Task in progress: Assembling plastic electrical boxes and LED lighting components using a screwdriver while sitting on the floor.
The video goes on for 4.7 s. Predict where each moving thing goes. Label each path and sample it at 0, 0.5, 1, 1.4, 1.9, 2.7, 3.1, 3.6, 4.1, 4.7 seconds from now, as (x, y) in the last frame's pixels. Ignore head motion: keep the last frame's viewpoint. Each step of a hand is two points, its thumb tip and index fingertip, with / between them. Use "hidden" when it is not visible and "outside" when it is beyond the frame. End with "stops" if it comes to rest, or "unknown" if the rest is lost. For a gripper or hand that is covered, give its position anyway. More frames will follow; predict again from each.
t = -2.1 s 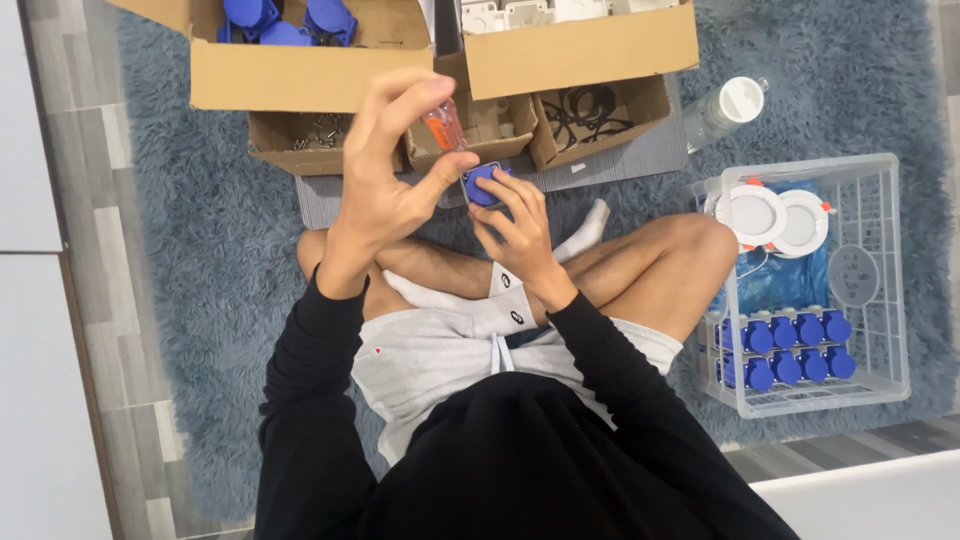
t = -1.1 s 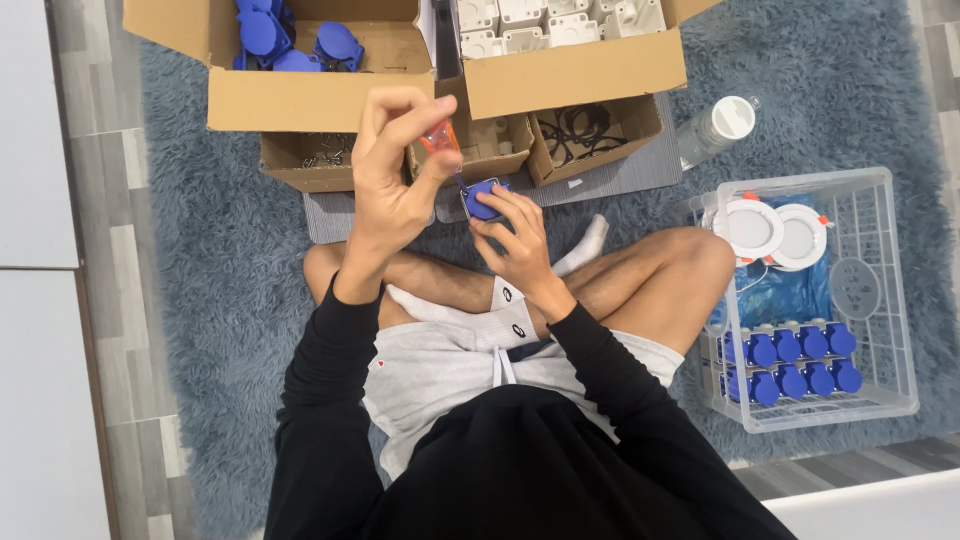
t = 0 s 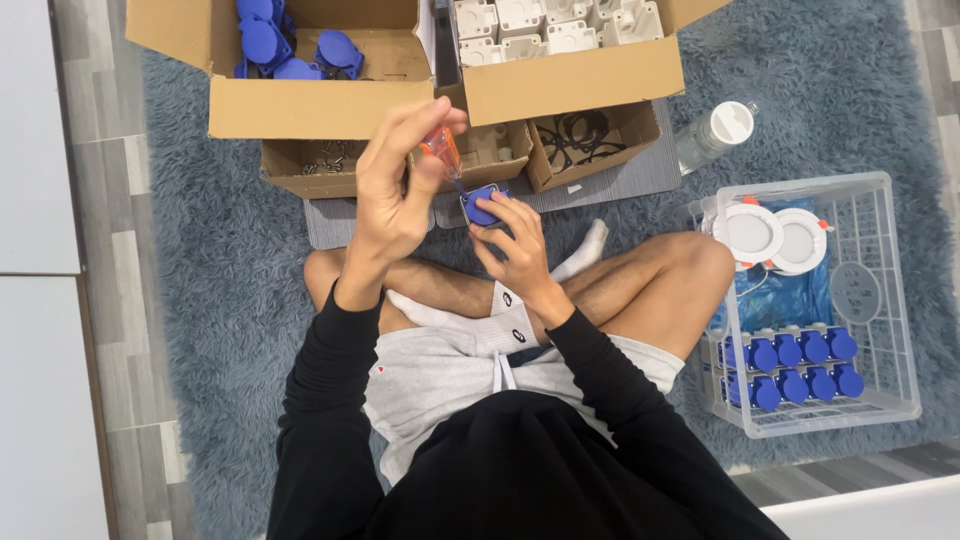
left hand: (444, 156)/(447, 106) (465, 165)/(447, 104) (453, 156)/(442, 102) (456, 153)/(437, 97) (438, 144)/(436, 94) (434, 146)/(436, 91) (438, 149)/(428, 89) (426, 147)/(432, 89) (415, 150)/(426, 88) (449, 161)/(433, 91)

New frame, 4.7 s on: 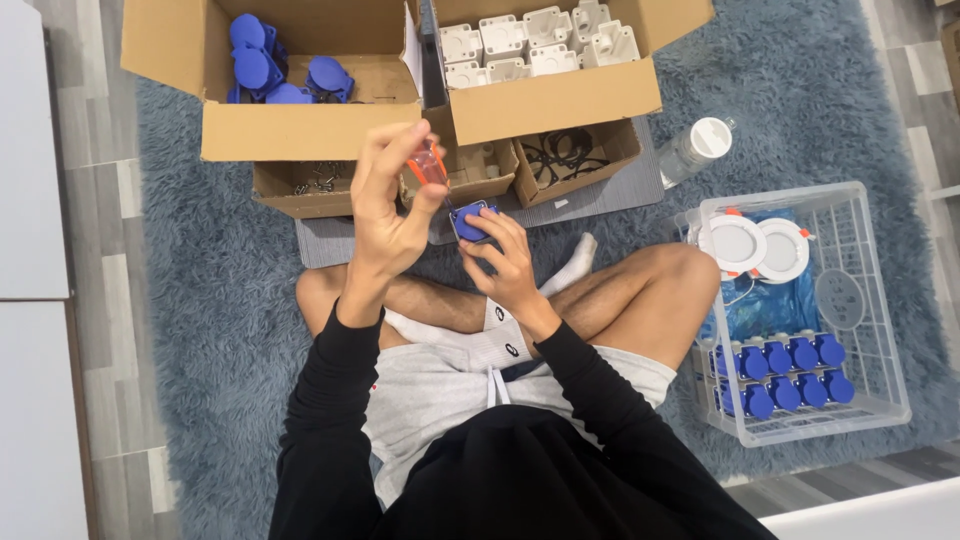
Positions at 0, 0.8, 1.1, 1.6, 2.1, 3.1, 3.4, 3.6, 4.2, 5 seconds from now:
orange-handled screwdriver: (435, 172) (428, 176) (432, 181) (431, 174) (434, 175) (367, 205) (397, 322) (453, 338) (504, 359) (493, 359)
white socket box with blue cap: (471, 222) (472, 222) (471, 222) (472, 219) (472, 221) (471, 221) (477, 222) (481, 224) (505, 247) (492, 319)
left hand: (442, 184)/(425, 119) (422, 182)/(421, 122) (407, 182)/(420, 124) (429, 186)/(408, 119) (423, 174)/(403, 118) (393, 210)/(309, 154) (418, 316)/(413, 294) (462, 335)/(471, 331) (502, 358)/(509, 367) (482, 325)/(479, 290)
right hand: (461, 243)/(462, 243) (460, 244)/(462, 242) (461, 244)/(461, 243) (462, 242)/(461, 239) (462, 242)/(464, 240) (459, 240)/(466, 241) (459, 245)/(472, 236) (461, 244)/(489, 213) (492, 265)/(521, 221) (498, 346)/(504, 283)

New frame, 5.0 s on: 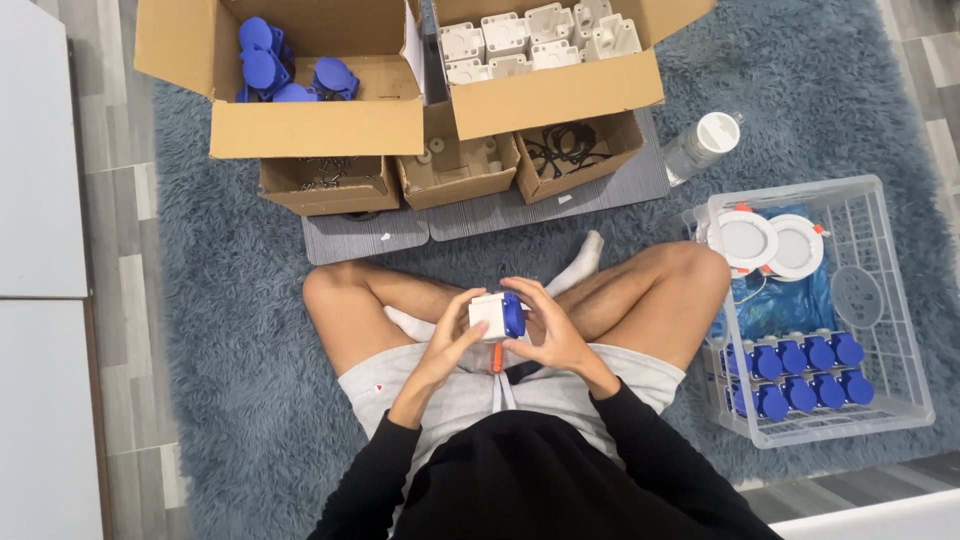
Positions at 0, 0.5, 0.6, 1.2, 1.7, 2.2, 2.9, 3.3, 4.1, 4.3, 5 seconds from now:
left hand: (485, 323)/(483, 289) (470, 314)/(491, 297) (482, 323)/(491, 297) (481, 319)/(486, 290) (504, 345)/(493, 300) (486, 320)/(481, 285) (499, 337)/(492, 297) (488, 324)/(482, 286) (497, 333)/(490, 290) (489, 320)/(491, 291) (480, 316)/(493, 296)
right hand: (501, 343)/(507, 281) (503, 341)/(499, 301) (502, 348)/(498, 297) (503, 345)/(503, 290) (515, 311)/(506, 292) (502, 332)/(503, 291) (516, 310)/(506, 286) (501, 334)/(503, 289) (505, 326)/(503, 293) (501, 337)/(498, 296) (499, 342)/(500, 298)

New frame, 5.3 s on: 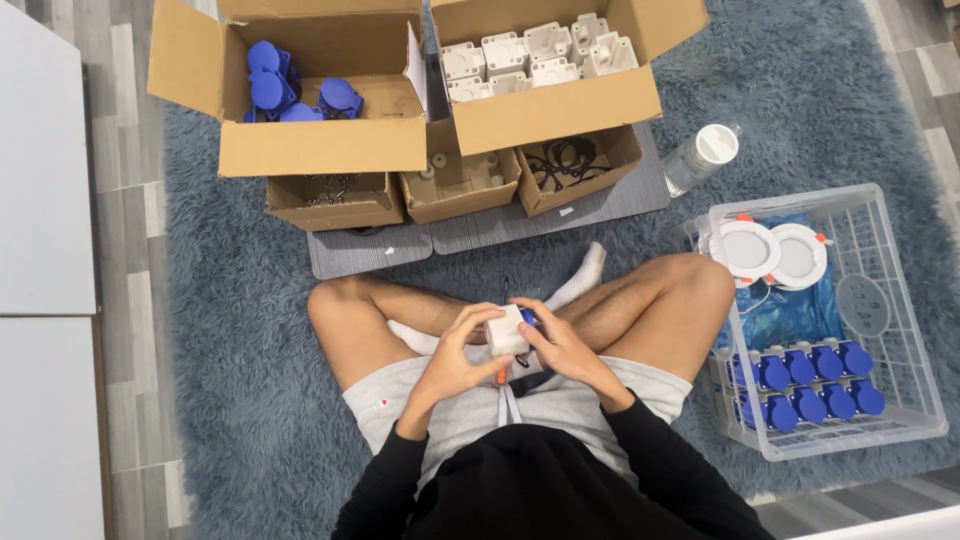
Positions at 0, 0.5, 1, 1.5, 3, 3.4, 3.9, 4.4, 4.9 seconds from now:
left hand: (512, 362)/(505, 314) (500, 337)/(497, 305) (498, 340)/(493, 303) (504, 345)/(494, 302) (498, 334)/(494, 303) (502, 344)/(490, 299) (505, 349)/(500, 311) (502, 339)/(498, 307) (497, 339)/(497, 306)
right hand: (517, 328)/(512, 300) (506, 353)/(504, 312) (514, 342)/(509, 307) (512, 342)/(510, 305) (508, 348)/(505, 309) (513, 332)/(510, 298) (514, 342)/(511, 301) (509, 356)/(507, 305) (511, 351)/(509, 318)

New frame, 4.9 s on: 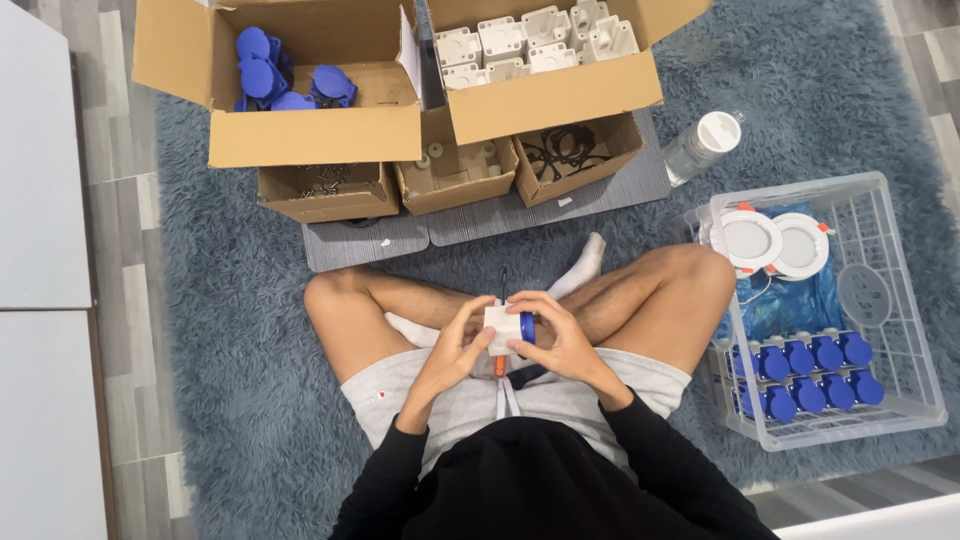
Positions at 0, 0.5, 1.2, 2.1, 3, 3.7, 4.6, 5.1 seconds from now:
orange-handled screwdriver: (499, 363) (499, 363) (499, 363) (499, 363) (499, 363) (499, 363) (527, 343) (519, 341)
white socket box with blue cap: (509, 328) (512, 319) (515, 319) (510, 319) (509, 323) (526, 330) (837, 340) (759, 324)
left hand: (495, 331)/(494, 298) (507, 339)/(496, 296) (516, 353)/(504, 301) (503, 334)/(494, 295) (496, 321)/(506, 302) (519, 334)/(518, 300) (507, 339)/(508, 315) (515, 350)/(515, 329)
right hand: (508, 344)/(507, 310) (516, 332)/(513, 299) (521, 325)/(518, 296) (518, 331)/(515, 298) (513, 344)/(510, 308) (529, 350)/(528, 307) (810, 350)/(867, 332) (748, 322)/(766, 309)

